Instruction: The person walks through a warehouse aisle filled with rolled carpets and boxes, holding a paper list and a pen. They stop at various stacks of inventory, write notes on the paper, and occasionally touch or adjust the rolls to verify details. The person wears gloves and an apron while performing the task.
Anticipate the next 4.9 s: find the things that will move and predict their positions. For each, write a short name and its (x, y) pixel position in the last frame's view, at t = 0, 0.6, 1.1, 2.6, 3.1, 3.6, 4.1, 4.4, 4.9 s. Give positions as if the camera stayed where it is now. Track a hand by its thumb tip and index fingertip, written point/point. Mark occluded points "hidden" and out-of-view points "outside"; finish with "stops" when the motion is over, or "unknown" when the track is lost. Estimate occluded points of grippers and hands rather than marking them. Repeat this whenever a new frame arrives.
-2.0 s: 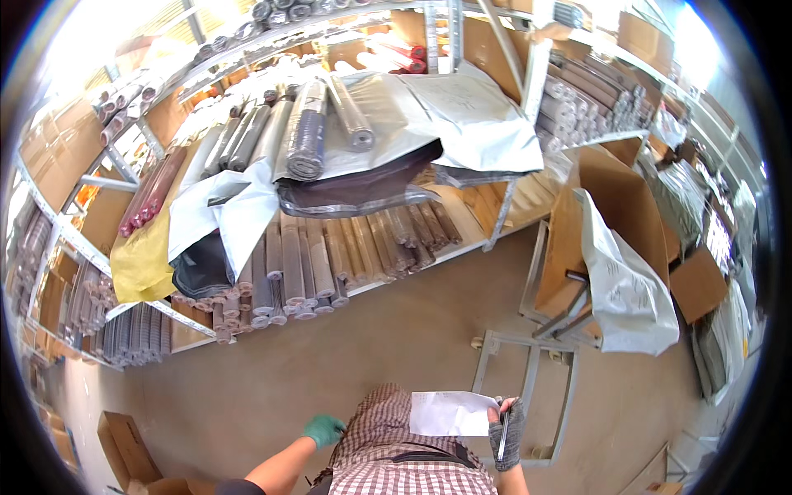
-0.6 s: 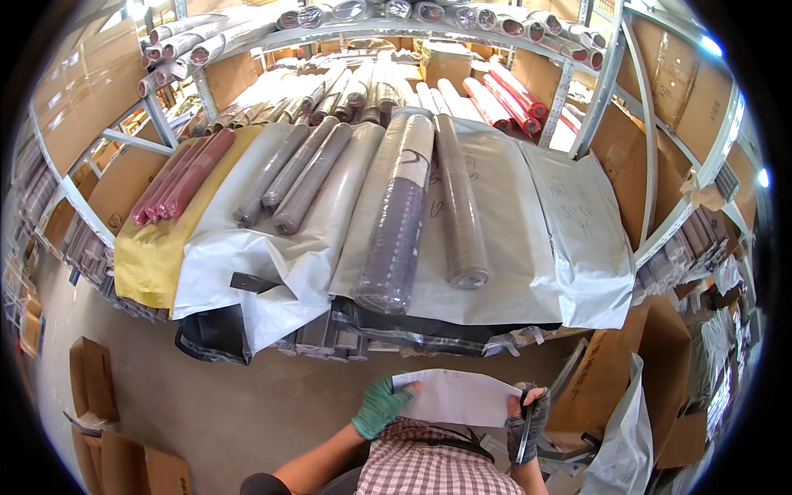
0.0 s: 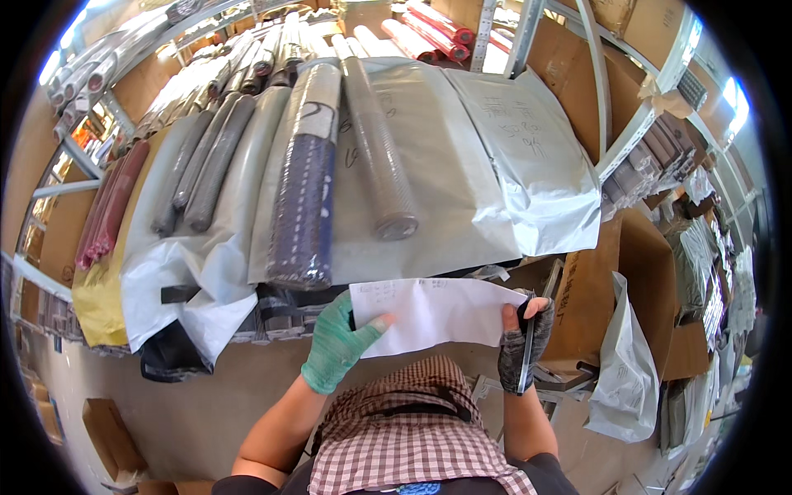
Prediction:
white paper list: (439, 314) (547, 217) (541, 180) (539, 166) (540, 170) (516, 157) (512, 160) (517, 168) (466, 173)
black pen: (526, 355) (611, 244) (602, 195) (600, 188) (602, 192) (593, 182) (580, 170) (584, 176) (526, 158)
plastic-wrapped grey woven mat roll: (376, 148) (380, 126) (391, 129) (370, 141) (363, 150) (351, 197) (354, 157) (375, 141) (376, 161)
left hand: (391, 313)/(385, 301) (409, 224)/(387, 179) (424, 232)/(384, 200) (376, 214)/(365, 215) (387, 229)/(346, 222) (352, 308)/(322, 317) (367, 259)/(326, 268) (395, 239)/(362, 218) (499, 194)/(477, 167)
right hand: (507, 305)/(526, 315) (594, 208)/(605, 218) (581, 170)/(591, 179) (582, 165)/(583, 167) (581, 178)/(585, 165) (557, 166)/(560, 152) (558, 148)/(568, 152) (561, 155)/(570, 158) (496, 150)/(504, 146)

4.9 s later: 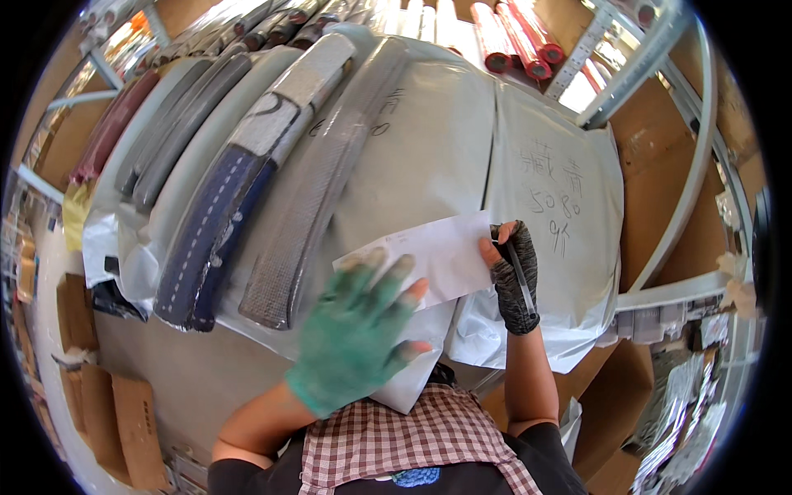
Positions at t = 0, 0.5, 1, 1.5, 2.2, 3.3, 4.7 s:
white paper list: (427, 257) (380, 266) (379, 277) stops
black pen: (520, 275) (462, 224) (459, 234) (460, 237) (457, 238) (460, 242) (468, 237)
left hand: (421, 337)/(413, 284) (423, 319)/(418, 276) stops
right hand: (485, 243)/(501, 242) (415, 222)/(418, 223) (410, 234)/(426, 237) (414, 234)/(430, 241) (416, 234)/(433, 240) (414, 237)/(430, 243) (423, 233)/(439, 239)

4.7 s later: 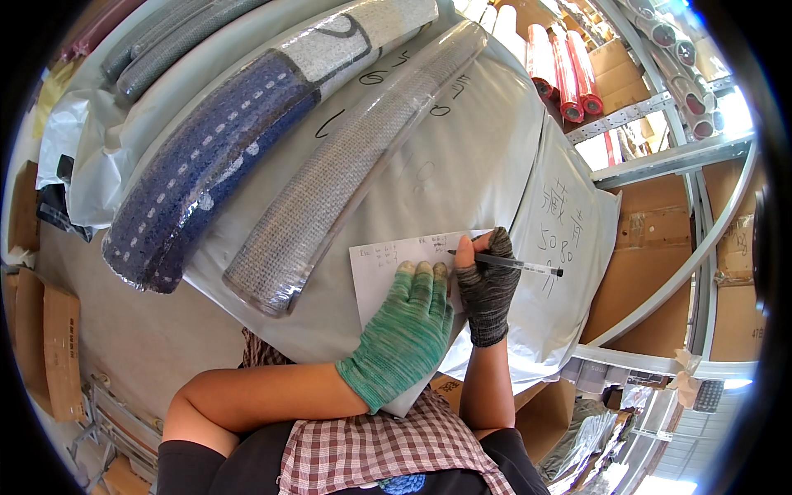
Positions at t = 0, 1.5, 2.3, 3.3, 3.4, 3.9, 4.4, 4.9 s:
white paper list: (394, 272) (397, 273) (398, 272) (398, 271) (395, 270) (441, 260) (464, 271) (435, 376)
black pen: (505, 262) (499, 267) (503, 267) (508, 267) (508, 267) (511, 292) (515, 320) (481, 431)
left hand: (433, 323)/(443, 285) (435, 326)/(442, 292) (433, 325)/(443, 291) (433, 324)/(448, 285) (435, 329)/(444, 290) (438, 319)/(445, 282) (392, 416)/(412, 402) unknown
right hand: (461, 241)/(473, 253) (452, 248)/(467, 259) (458, 247)/(470, 259) (462, 247)/(475, 258) (468, 248)/(480, 260) (506, 261)/(511, 266) (509, 283)/(530, 289) (489, 396)/(503, 406)

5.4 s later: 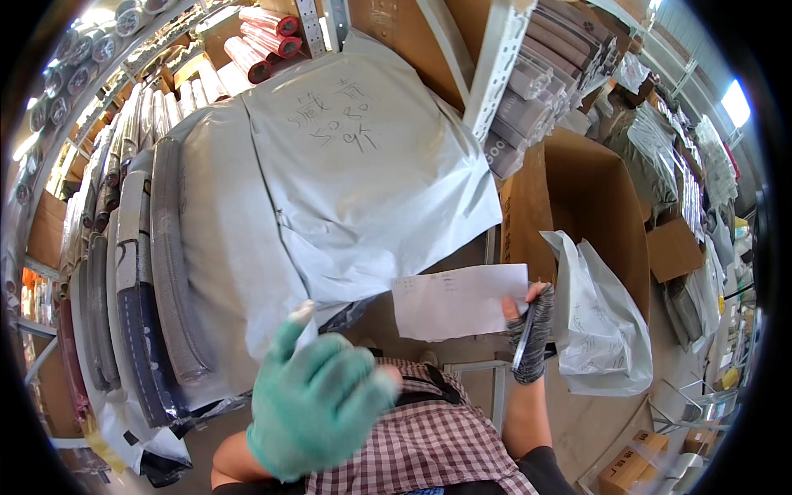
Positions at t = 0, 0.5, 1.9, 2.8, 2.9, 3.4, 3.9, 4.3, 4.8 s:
white paper list: (460, 301) (416, 214) (545, 313) (603, 310) (617, 311) (644, 247) (615, 267) (414, 196) (415, 164)
black pen: (523, 335) (491, 257) (578, 359) (581, 349) (593, 342) (571, 295) (530, 226) (477, 158) (484, 139)
large grey plastic bag marked 5080: (365, 167) (365, 167) (388, 208) (384, 187) (400, 186) (386, 137) (374, 160) (343, 161) (337, 146)
left hand: (369, 384)/(383, 378) (451, 296)/(436, 231) (400, 171)/(382, 161) (411, 105)/(398, 99) (432, 95)/(415, 87) outside (436, 288)/(432, 287) (452, 324)/(455, 301) (357, 267)/(350, 259)
right hand: (504, 298)/(528, 302) (471, 210)/(486, 206) (574, 337)/(579, 341) (586, 322)/(583, 313) (596, 313)/(589, 302) (614, 243)/(605, 233) (572, 207)/(570, 214) (435, 150)/(449, 140) (454, 132)/(457, 128)

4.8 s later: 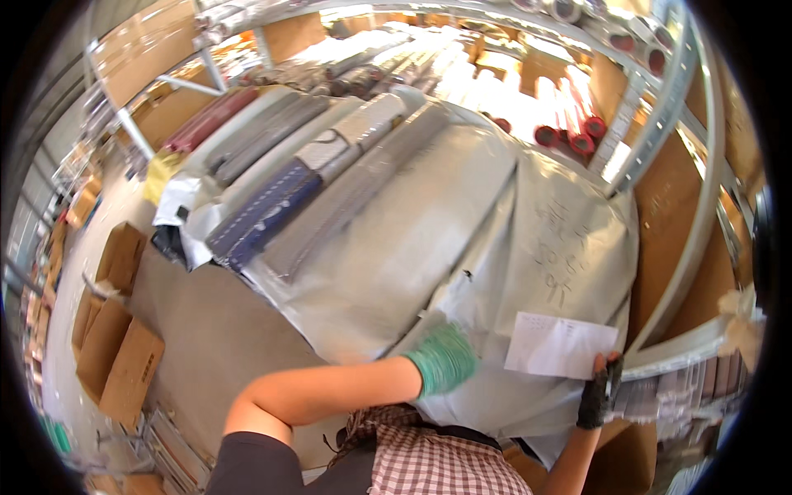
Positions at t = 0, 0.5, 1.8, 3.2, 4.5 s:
white paper list: (559, 346) (552, 345) (528, 368) (535, 375) (534, 315)
black pen: (609, 386) (613, 372) (606, 377) (606, 371) (583, 303)
plastic-wrapped grey woven mat roll: (356, 192) (354, 184) (312, 132) (347, 191) (340, 190)
left hand: (450, 364)/(453, 353) (289, 271)/(267, 223) (234, 159)/(220, 134) (288, 279)/(271, 249) (532, 377)/(541, 338)
right hand: (602, 359)/(607, 358) (600, 347)/(608, 346) (586, 350)/(601, 348) (585, 344)/(598, 335) (565, 294)/(562, 294)

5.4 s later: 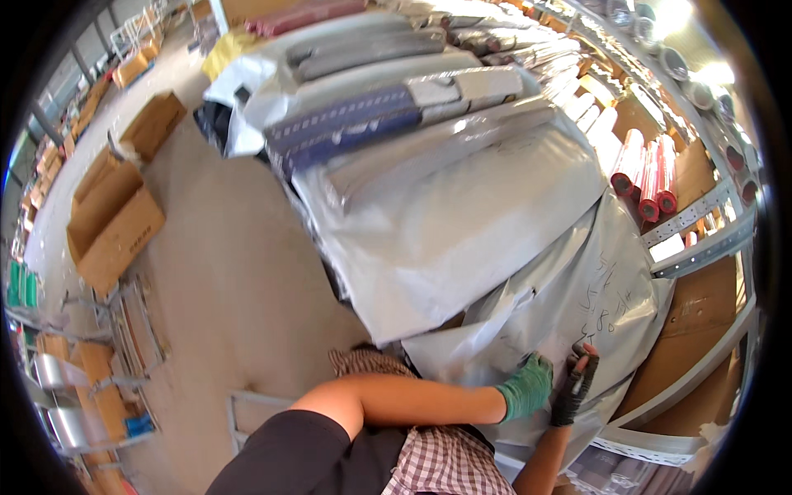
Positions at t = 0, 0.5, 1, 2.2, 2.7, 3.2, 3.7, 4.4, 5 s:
white paper list: (526, 353) hidden hidden (549, 353) (544, 355) stops
black pen: (579, 381) (582, 371) hidden hidden (599, 363) (594, 371) stops
left hand: (534, 404)/(537, 377) (560, 366)/(560, 351) (570, 358)/(569, 342) (534, 383)/(537, 369) (534, 419)/(549, 383) (534, 415)/(558, 372) (535, 414)/(557, 372) unknown
right hand: (584, 357)/(581, 348) (579, 354)/(583, 352) (594, 341)/(596, 338) (573, 357)/(582, 350) (591, 356)/(587, 348) (579, 358)/(580, 357) stops

